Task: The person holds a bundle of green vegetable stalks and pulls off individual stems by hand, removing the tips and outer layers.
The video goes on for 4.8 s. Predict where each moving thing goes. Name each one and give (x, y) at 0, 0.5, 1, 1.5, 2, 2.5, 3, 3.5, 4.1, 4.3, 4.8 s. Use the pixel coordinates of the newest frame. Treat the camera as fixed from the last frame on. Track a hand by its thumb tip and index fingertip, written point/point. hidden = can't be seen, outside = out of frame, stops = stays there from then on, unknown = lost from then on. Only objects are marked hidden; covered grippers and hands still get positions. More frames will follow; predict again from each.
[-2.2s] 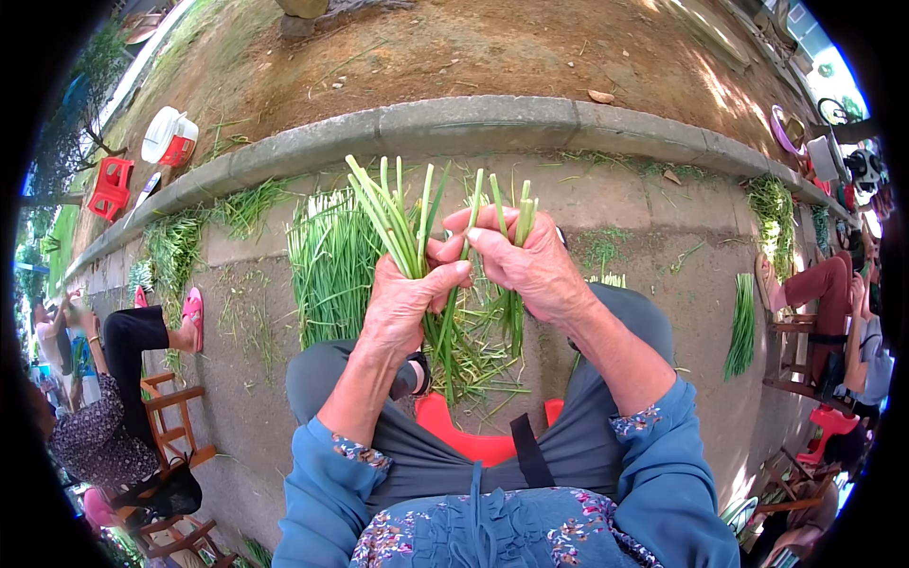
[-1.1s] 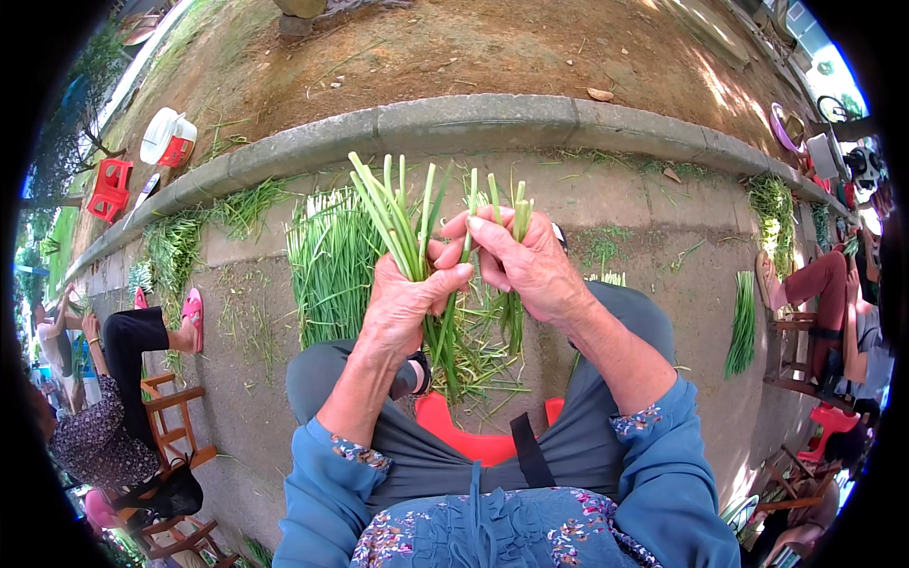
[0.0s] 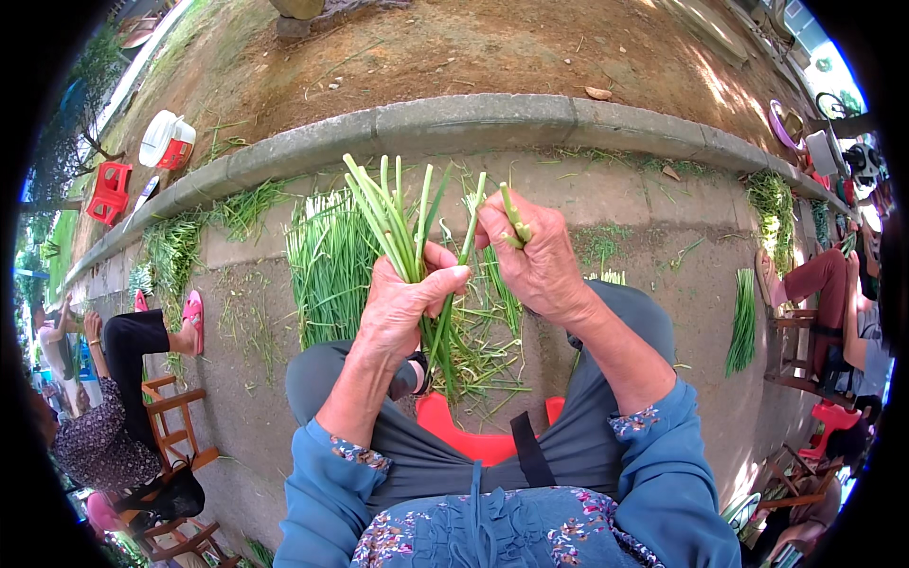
small bunch of trimmed green stalks: (523, 239) (552, 231) (567, 224) (557, 225) (568, 227) (522, 251) (537, 239) (525, 236) (538, 238) (543, 232) (514, 252)
left hand: (465, 272)/(454, 265) (466, 274)/(452, 268) (462, 272)/(452, 267) (459, 268)/(454, 269) (447, 259)/(450, 260) (458, 261)/(459, 265) (459, 264)/(461, 270) (460, 266)/(462, 272) (456, 263)/(457, 266) (459, 268)/(459, 269) (462, 268)/(461, 267)
right hand: (484, 212)/(488, 230) (522, 182)/(510, 212) (531, 170)/(527, 198) (523, 180)/(521, 205) (542, 171)/(536, 200) (470, 231)/(470, 228) (515, 174)/(484, 217) (489, 209)/(495, 219) (491, 214)/(483, 218) (501, 200)/(496, 211) (485, 201)/(456, 214)

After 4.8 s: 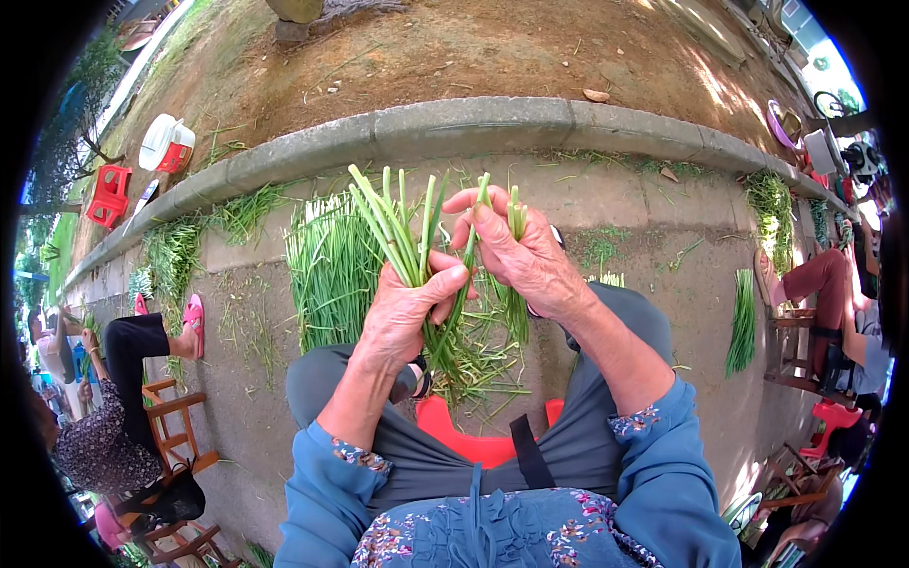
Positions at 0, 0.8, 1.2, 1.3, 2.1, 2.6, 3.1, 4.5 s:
bunch of green vegetable stalks: (415, 271) (432, 265) (423, 266) (420, 266) (414, 274) stops
small bunch of trimmed green stalks: (511, 256) (535, 239) (538, 243) (539, 241) (525, 250) (512, 257) stops
left hand: (460, 271)/(459, 270) (452, 249)/(481, 281) (438, 245)/(452, 270) (435, 244)/(450, 266) (466, 272)/(473, 267) (458, 267)/(463, 267) (468, 273)/(471, 270) (466, 274)/(463, 276)
right hand: (482, 204)/(454, 217) (484, 204)/(485, 198) (497, 194)/(489, 216) (508, 191)/(498, 216) (482, 217)/(474, 216) (476, 232)/(459, 231) (482, 223)/(467, 232) (487, 227)/(468, 235)

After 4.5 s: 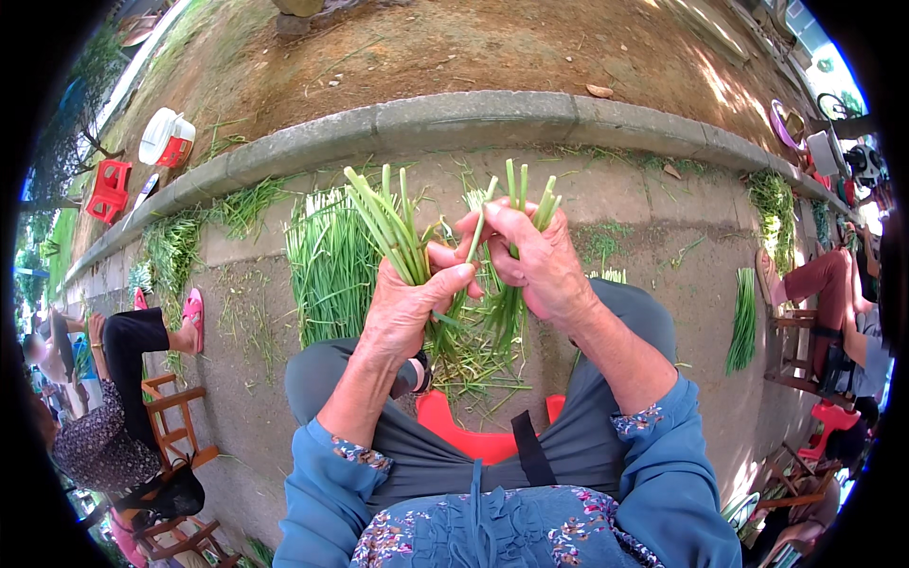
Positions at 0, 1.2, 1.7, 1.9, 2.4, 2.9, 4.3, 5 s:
small bunch of trimmed green stalks: (518, 250) (510, 255) (509, 255) (509, 255) (508, 255) (509, 254) (510, 235) (498, 238)
left hand: (469, 269)/(466, 271) (461, 265)/(453, 259) (461, 265)/(451, 262) (462, 261)/(451, 258) (463, 265)/(452, 260) (461, 264)/(453, 260) (453, 255)/(459, 242) (454, 263)/(457, 238)
right hand: (491, 221)/(471, 229) (476, 233)/(446, 216) (473, 236)/(445, 218) (470, 235)/(444, 220) (473, 234)/(443, 224) (474, 225)/(451, 214) (469, 226)/(468, 222) (473, 239)/(466, 222)

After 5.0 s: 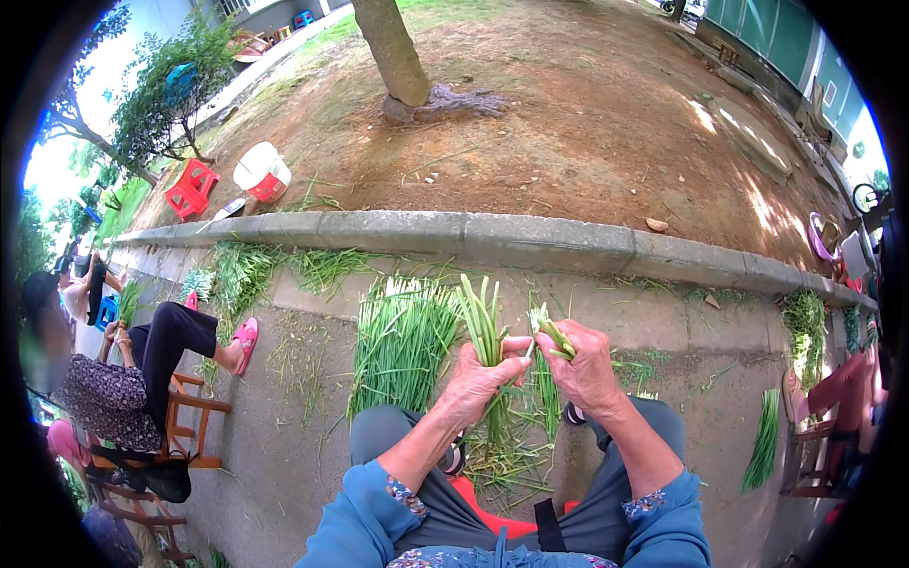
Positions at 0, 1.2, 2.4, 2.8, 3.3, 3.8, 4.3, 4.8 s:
small bunch of trimmed green stalks: (564, 348) (571, 347) (573, 345) (588, 332) (591, 340) stops
right hand: (545, 346)/(542, 332) (551, 335)/(558, 339) (550, 341)/(552, 338) (571, 327)/(577, 321) (557, 325)/(553, 325) (554, 339)/(554, 347) (564, 329)/(565, 334) (553, 334)/(555, 307)

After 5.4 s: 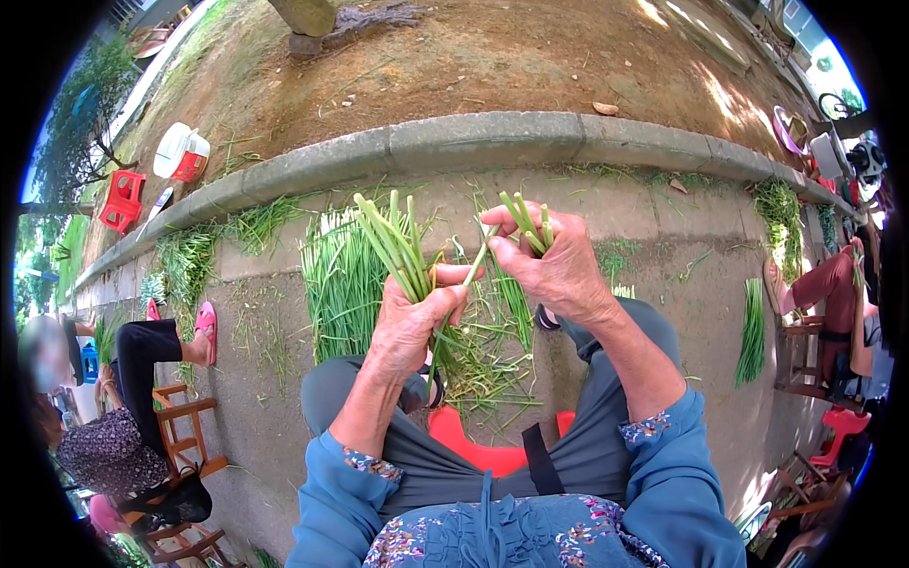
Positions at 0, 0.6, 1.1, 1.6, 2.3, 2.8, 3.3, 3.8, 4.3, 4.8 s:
bunch of green vegetable stalks: (416, 287) (414, 288) (420, 291) (415, 287) (422, 281) (446, 282) (422, 277) (398, 274) (375, 278) (366, 297)
small bunch of trimmed green stalks: (541, 247) (550, 235) (535, 245) (548, 238) (533, 254) (523, 266) (556, 239) (583, 234) (574, 244) (524, 272)
left hand: (462, 292)/(476, 272) (460, 293)/(472, 269) (464, 291)/(472, 271) (461, 278)/(470, 264) (448, 263)/(469, 265) (471, 274)/(492, 286) (434, 252)/(459, 251) (398, 236)/(423, 253) (358, 230)/(380, 258) (325, 235)/(340, 282)
right hand: (498, 241)/(494, 224) (514, 221)/(501, 203) (499, 242)/(496, 245) (504, 217)/(498, 231) (527, 193)/(508, 230) (477, 247)/(477, 255) (531, 193)/(522, 208) (578, 175)/(562, 188) (559, 205)/(542, 220) (473, 271)/(469, 265)

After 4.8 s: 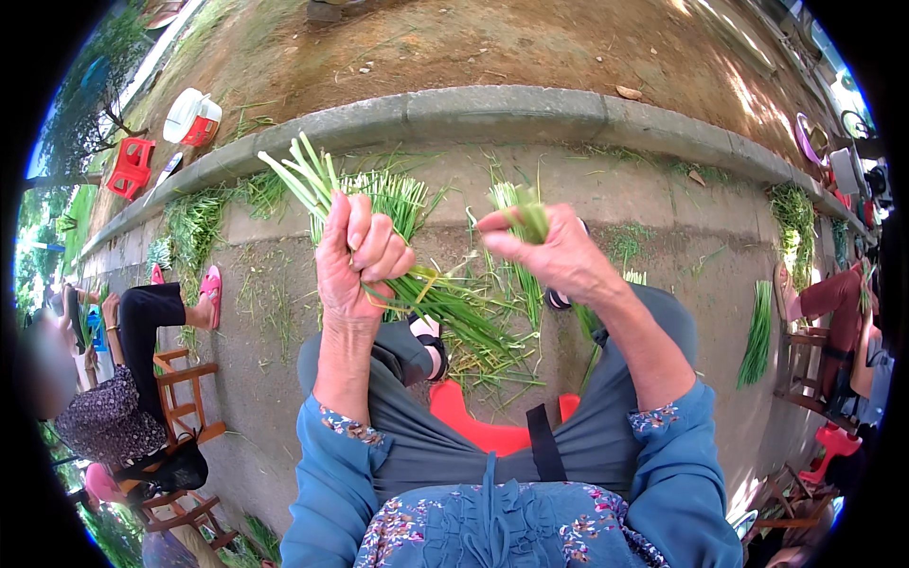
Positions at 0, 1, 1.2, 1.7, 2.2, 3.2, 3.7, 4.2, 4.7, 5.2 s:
bunch of green vegetable stalks: (378, 258) (372, 238) (363, 227) (376, 224) (446, 245) (445, 251) (445, 257) (449, 257) (450, 252) (435, 249)
small bunch of trimmed green stalks: (544, 244) (505, 324) (524, 338) (517, 341) (540, 238) (577, 221) (569, 232) (550, 238) (544, 237) (562, 228)
left hand: (338, 192)/(351, 241) (357, 190)/(389, 215) (351, 187)/(379, 212) (370, 189)/(408, 219) (466, 230)/(495, 262) (463, 229)/(486, 252) (487, 250)/(496, 255) (491, 249)/(496, 255) (481, 236)/(495, 257) (445, 213)/(468, 240)
right hand: (491, 239)/(486, 232) (476, 361)/(480, 350) (491, 372)/(497, 364) (466, 385)/(472, 373) (487, 215)/(486, 212) (562, 159)/(551, 171) (540, 174)/(531, 182) (527, 185)/(507, 196) (513, 192)/(505, 193) (526, 185)/(520, 195)

